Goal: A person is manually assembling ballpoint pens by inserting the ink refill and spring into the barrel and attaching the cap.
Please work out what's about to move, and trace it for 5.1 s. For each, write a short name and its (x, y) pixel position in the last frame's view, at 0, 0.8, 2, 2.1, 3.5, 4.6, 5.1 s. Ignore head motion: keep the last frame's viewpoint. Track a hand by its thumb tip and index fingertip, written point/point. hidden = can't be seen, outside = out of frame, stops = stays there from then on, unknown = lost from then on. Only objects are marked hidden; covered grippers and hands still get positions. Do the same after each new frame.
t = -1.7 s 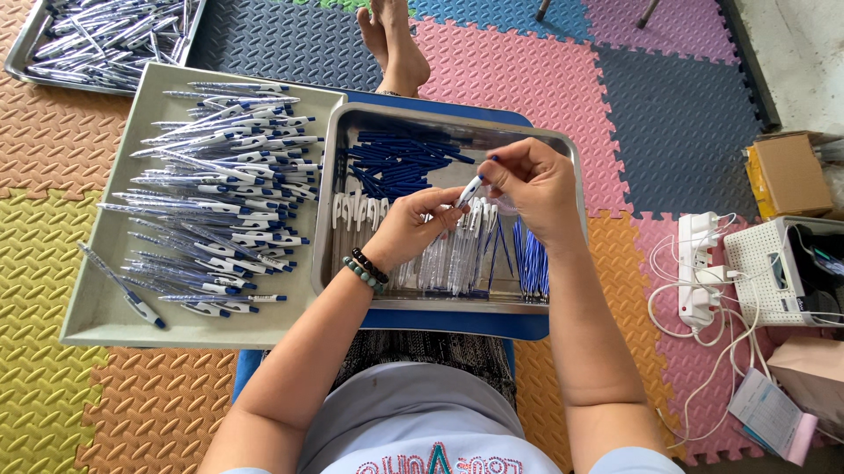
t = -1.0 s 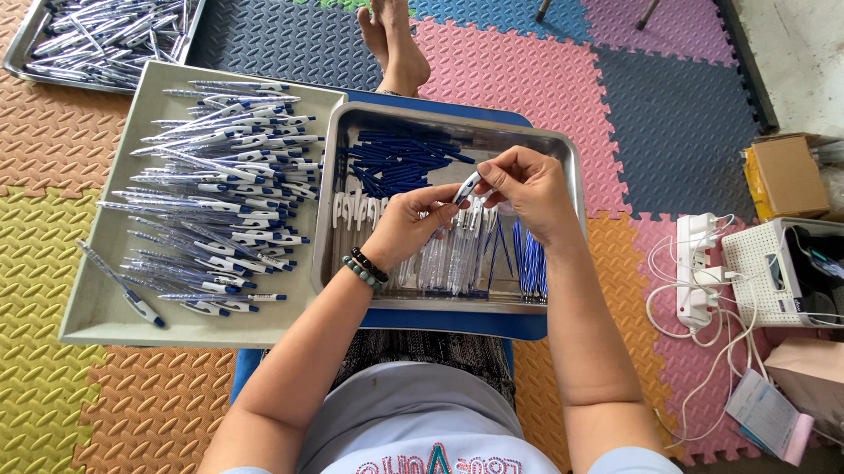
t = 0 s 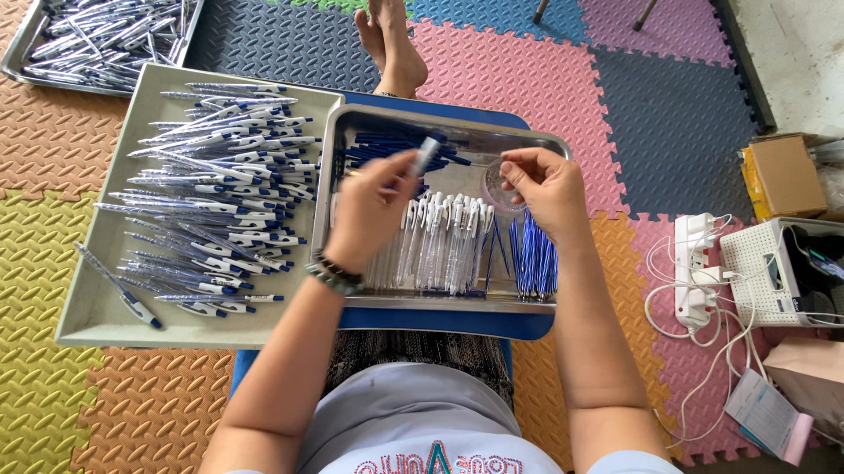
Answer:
clear pen with white clip: (419, 163) (132, 266) stops
clear pen barrel with white clip: hidden hidden (455, 199) (455, 198) (457, 204) (435, 184) (427, 181)
left hand: (414, 179)/(420, 154) (421, 215)/(424, 199) (454, 208)/(456, 183) (454, 208)/(456, 184) (457, 214)/(464, 188) (436, 194)/(437, 166) (429, 190)/(429, 164)
right hand: (501, 164)/(505, 158) (502, 192)/(502, 186) (466, 175)/(475, 167) (466, 177)/(473, 169) (518, 159)/(536, 138) (468, 163)/(471, 155) (474, 178)/(472, 167)

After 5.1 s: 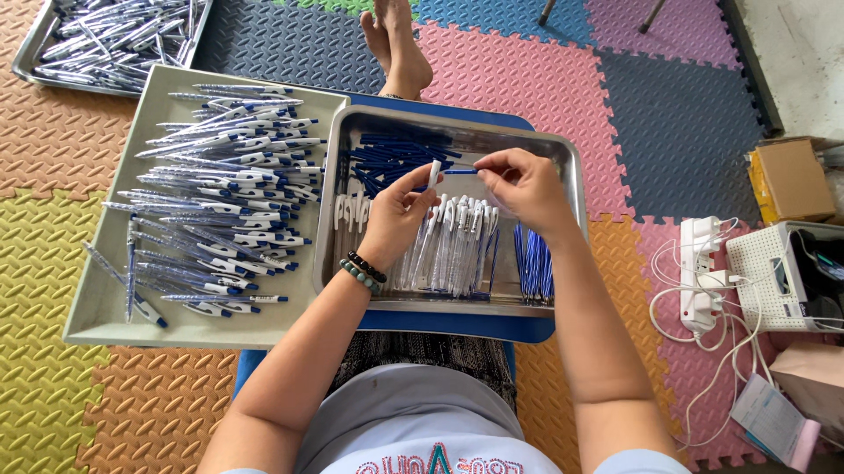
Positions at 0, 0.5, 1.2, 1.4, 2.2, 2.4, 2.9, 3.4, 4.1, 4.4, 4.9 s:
clear pen barrel with white clip: (431, 182) (453, 198) (460, 198) (460, 199) (461, 205) (461, 204) (369, 162) (204, 133) (151, 124) stops
clear pen barrel with white clip: hidden hidden hidden hidden hidden hidden hidden hidden hidden (445, 215) (461, 197)
left hand: (433, 191)/(434, 165) (449, 210)/(457, 183) (454, 212)/(461, 186) (455, 213)/(462, 186) (456, 217)/(462, 190) (456, 216)/(463, 190) (373, 173)/(377, 142) (235, 173)/(251, 150) (451, 238)/(441, 221) (453, 235)/(445, 227) (458, 212)/(461, 189)
right hand: (479, 179)/(477, 168) (489, 156)/(489, 155) (465, 170)/(467, 158) (465, 174)/(470, 164) (466, 185)/(470, 182) (467, 184)/(469, 182) (487, 168)/(490, 161) (494, 180)/(498, 174) (509, 191)/(509, 180) (508, 185)/(508, 179) (525, 147)/(525, 149)

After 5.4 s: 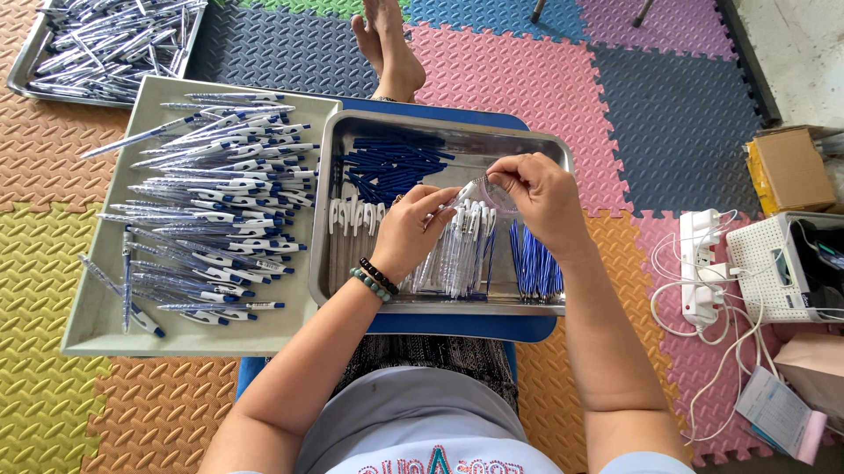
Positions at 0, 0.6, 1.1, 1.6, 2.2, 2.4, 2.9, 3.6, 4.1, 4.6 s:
clear pen barrel with white clip: (456, 200) (457, 200) (453, 196) (452, 196) (463, 209) (463, 206) (453, 193) (417, 172) (437, 182) (445, 188)
thin blue ink refill: hidden hidden hidden hidden (512, 159) (493, 165) hidden hidden hidden hidden
dark blue pen plunger: hidden hidden hidden hidden hidden hidden hidden hidden (450, 155) (476, 144)
left hand: (452, 211)/(457, 192) (455, 212)/(460, 192) (452, 209)/(455, 188) (450, 208)/(453, 183) (458, 221)/(468, 199) (459, 219)/(468, 197) (451, 209)/(454, 183) (422, 186)/(417, 163) (438, 198)/(438, 175) (445, 201)/(448, 179)
right hand: (489, 173)/(492, 174) (488, 190)/(486, 184) (497, 257)/(503, 253) (513, 234)/(518, 233) (513, 166)/(553, 125) (490, 176)/(512, 139) (488, 147)/(487, 143) (450, 162)/(447, 151) (460, 167)/(462, 117) (476, 143)/(480, 110)

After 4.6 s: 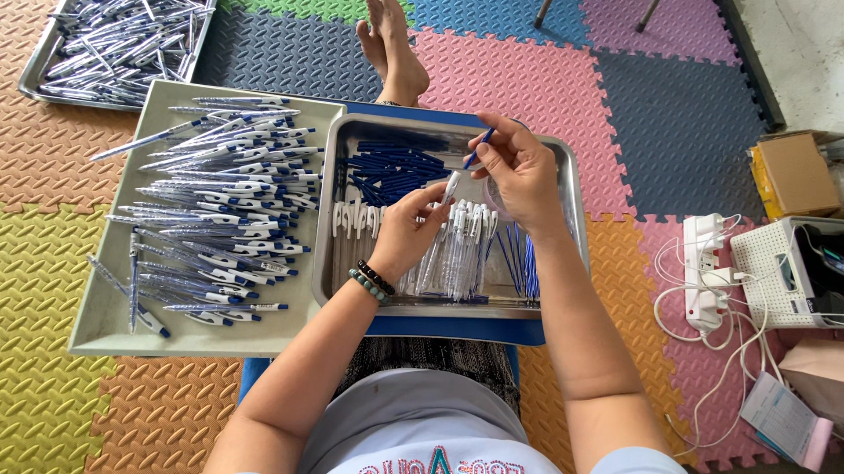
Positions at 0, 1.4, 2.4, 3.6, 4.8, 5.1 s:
clear pen barrel with white clip: (448, 191) (456, 193) (428, 185) hidden hidden hidden
dark blue pen plunger: (479, 147) (470, 172) hidden hidden hidden hidden
left hand: (448, 204)/(451, 182) (450, 208)/(455, 185) (424, 196)/(434, 174) (441, 247)/(433, 233) (445, 220)/(449, 198) (443, 213)/(446, 190)
right hand: (479, 147)/(483, 114) (471, 169)/(472, 163) (489, 173)/(490, 157) (482, 291)/(483, 288) (507, 201)/(511, 196) (520, 201)/(522, 198)

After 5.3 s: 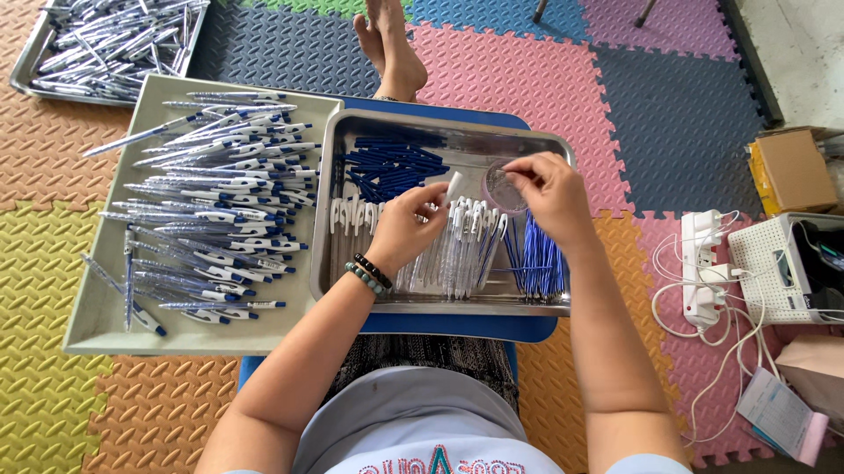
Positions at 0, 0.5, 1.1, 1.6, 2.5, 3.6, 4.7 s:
clear pen barrel with white clip: (448, 194) (449, 208) (451, 197) (455, 213) (446, 189) (434, 183) (453, 198)
thin blue ink refill: (522, 270) (522, 270) (497, 281) (513, 188) hidden hidden hidden
dark blue pen plunger: hidden hidden hidden hidden hidden (458, 166) (480, 162)
left hand: (443, 213)/(448, 187) (448, 221)/(459, 196) (446, 217)/(454, 189) (453, 225)/(465, 202) (441, 206)/(453, 183) (433, 201)/(435, 175) (450, 215)/(461, 188)
right hand: (504, 177)/(506, 171) (485, 183)/(484, 182) (505, 281)/(508, 271) (514, 188)/(513, 184) (481, 119)/(479, 116) (462, 189)/(458, 150) (477, 157)/(487, 141)

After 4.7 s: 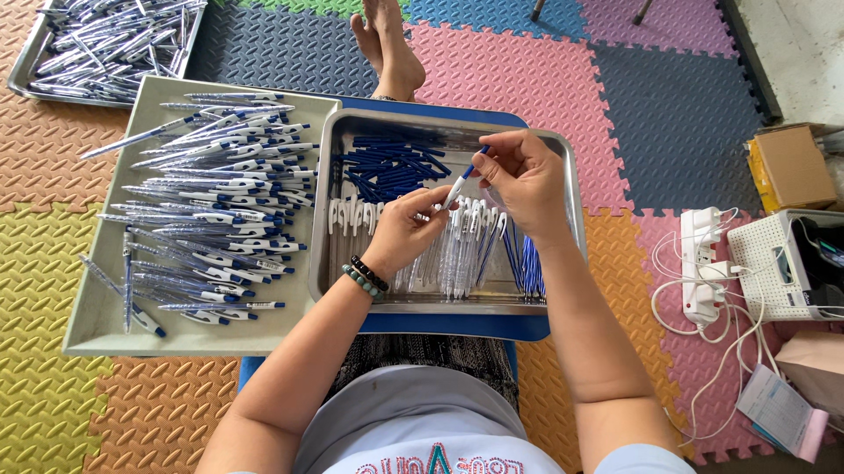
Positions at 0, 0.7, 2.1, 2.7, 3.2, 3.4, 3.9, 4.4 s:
clear pen barrel with white clip: (450, 198) (458, 192) (459, 195) (328, 154) (223, 166) hidden hidden hidden
left hand: (448, 214)/(458, 188) (452, 211)/(461, 184) (454, 212)/(460, 187) (321, 168)/(333, 147) (191, 184)/(224, 163) (253, 163)/(261, 151) (482, 259)/(460, 218) (450, 234)/(440, 213)
right hand: (474, 157)/(483, 141) (477, 159)/(476, 151) (471, 170)/(470, 170) (486, 179)/(488, 178) (472, 196)/(481, 190) (476, 199)/(483, 195) (471, 179)/(476, 173) (474, 182)/(483, 172)

